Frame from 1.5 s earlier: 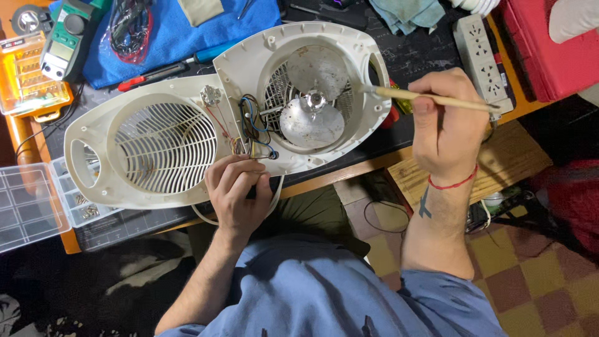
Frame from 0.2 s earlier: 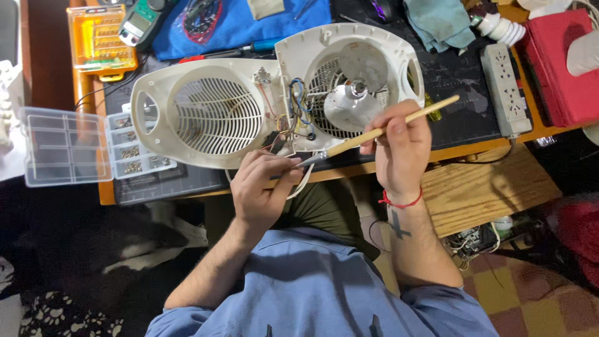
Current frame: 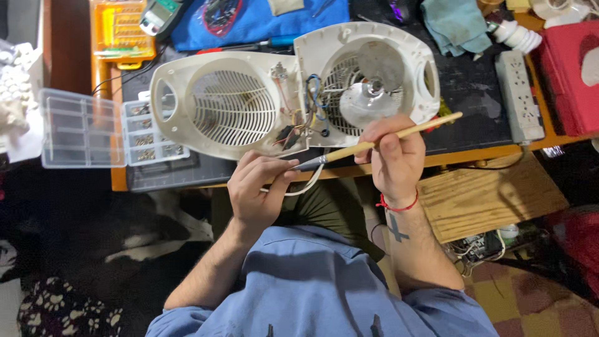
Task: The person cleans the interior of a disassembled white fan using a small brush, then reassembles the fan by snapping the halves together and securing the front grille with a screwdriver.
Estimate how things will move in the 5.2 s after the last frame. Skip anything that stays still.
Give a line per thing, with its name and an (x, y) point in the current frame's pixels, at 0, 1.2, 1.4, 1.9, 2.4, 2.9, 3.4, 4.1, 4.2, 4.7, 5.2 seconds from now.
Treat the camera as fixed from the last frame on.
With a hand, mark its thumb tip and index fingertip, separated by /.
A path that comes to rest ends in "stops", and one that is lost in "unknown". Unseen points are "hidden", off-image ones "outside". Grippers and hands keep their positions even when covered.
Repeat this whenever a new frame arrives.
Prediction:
wooden-handled paintbrush: (374, 142) (354, 163) (354, 164) (353, 160) (453, 103) (475, 90) (472, 89) (462, 94) stops
white fan housing half with blades and motor: (367, 86) (367, 86) (367, 86) (367, 86) (367, 86) (367, 86) (367, 86) (367, 86) (367, 86) (345, 78) (355, 77)
left hand: (298, 168)/(297, 163) (284, 184)/(277, 182) (278, 178)/(275, 175) (274, 161)/(279, 158) (335, 138)/(348, 133) (367, 131)/(383, 122) (372, 138)/(376, 127) (357, 137)/(361, 128) (343, 135)/(346, 127) (248, 131)/(242, 123) (200, 137)/(176, 113)
right hand: (392, 132)/(374, 134) (363, 160)/(350, 160) (373, 159)/(364, 158) (376, 158)/(373, 155) (483, 143)/(466, 140) (498, 122)/(491, 129) (481, 111)/(486, 118) (436, 119)/(436, 114) (421, 120)/(422, 112) (396, 109)/(403, 98) (401, 111)/(417, 97)

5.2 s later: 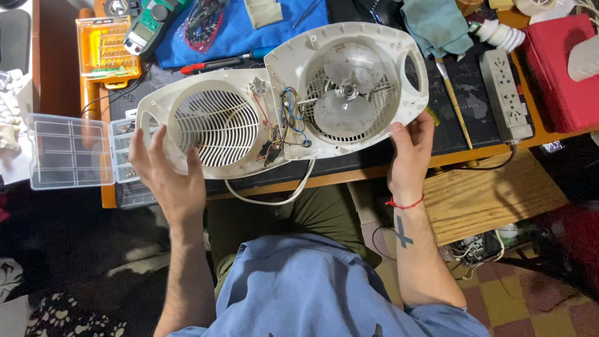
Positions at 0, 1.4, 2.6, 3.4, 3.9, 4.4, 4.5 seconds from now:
white fan housing half with blades and motor: (346, 89) (364, 75) (275, 83) (239, 114) stops
white fan housing half with curved grille: (212, 124) (214, 121) (207, 136) (226, 170) stops
left hand: (188, 150)/(162, 127) (183, 139)/(122, 120) (187, 146)/(158, 115) (165, 135)/(142, 102) (163, 126)/(158, 104) (162, 128)/(149, 106) (166, 127)/(151, 106)
right hand: (392, 123)/(409, 108) (409, 101)/(429, 81) (262, 137)/(277, 110) (245, 174)/(232, 146) (301, 125)/(309, 101) stops

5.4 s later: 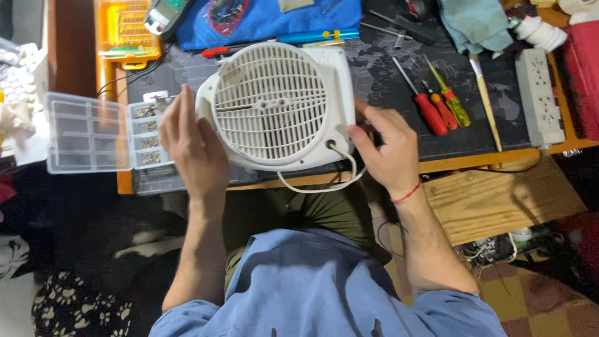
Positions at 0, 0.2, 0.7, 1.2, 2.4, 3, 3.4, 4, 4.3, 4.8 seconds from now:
white fan housing half with blades and motor: (276, 106) (177, 112) (177, 112) (177, 112) (259, 105) (258, 103) (257, 102) (262, 107) stops
large red-handled screwdriver: (423, 102) (423, 102) (423, 102) (327, 78) (306, 71) (299, 93) (283, 103) (266, 93) (262, 94) (254, 100)
left hand: (197, 122)/(181, 87) (189, 133)/(183, 102) (201, 126)/(206, 116) (206, 123)/(211, 115) (208, 155)/(220, 116) (209, 148)/(224, 118) (209, 149)/(227, 119) (213, 149)/(228, 122) stops
right hand: (347, 124)/(353, 103) (330, 124)/(329, 108) (316, 95)/(316, 76) (326, 95)/(324, 78) (284, 72)/outside (271, 106)/(263, 21) (249, 121)/(257, 68) (238, 105)/(243, 71) (239, 93)/(233, 81) (224, 119)/(220, 79)

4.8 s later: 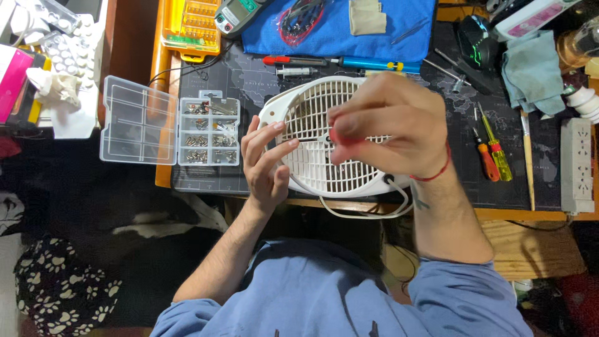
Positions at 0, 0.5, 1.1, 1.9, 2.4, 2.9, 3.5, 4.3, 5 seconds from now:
right hand: (324, 158)/(341, 124) (325, 177)/(327, 138) (329, 150)/(334, 135) (319, 160)/(358, 118) (321, 156)/(333, 125) (319, 154)/(337, 120) (325, 154)/(337, 132) (358, 144)/(336, 133) (317, 158)/(326, 135)

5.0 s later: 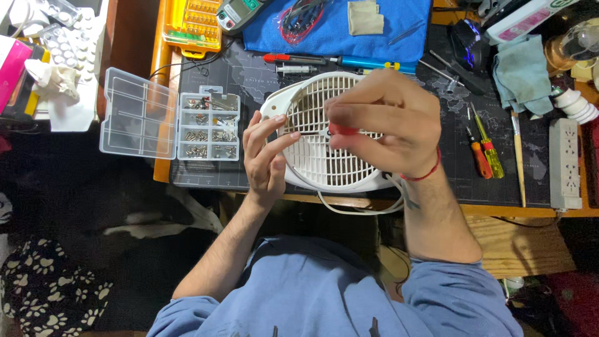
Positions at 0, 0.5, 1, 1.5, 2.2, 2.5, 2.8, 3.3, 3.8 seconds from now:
large red-handled screwdriver: (341, 125) (342, 123) (346, 126) (346, 123) (411, 106) (390, 110) (378, 114) (378, 113) (373, 107)
right hand: (321, 144)/(330, 121) (331, 135)/(333, 123) (343, 135)/(334, 122) (356, 123)/(337, 106) (407, 121)/(460, 71) (372, 127)/(416, 87) (354, 139)/(381, 114) (365, 124)/(376, 113) (361, 115)/(366, 85)

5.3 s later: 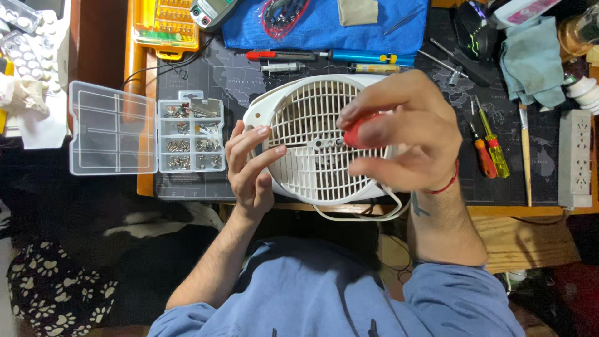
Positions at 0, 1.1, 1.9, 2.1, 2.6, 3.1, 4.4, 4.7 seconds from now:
large red-handled screwdriver: (361, 134) (367, 138) (361, 139) (369, 145) (364, 146) (373, 154) (361, 143) (371, 137)
right hand: (352, 162)/(360, 140) (360, 149)/(364, 142) (368, 147)/(351, 145) (353, 162)/(369, 129) (386, 152)/(372, 129) (384, 169)/(392, 152) (354, 157)/(358, 133) (346, 156)/(378, 129)

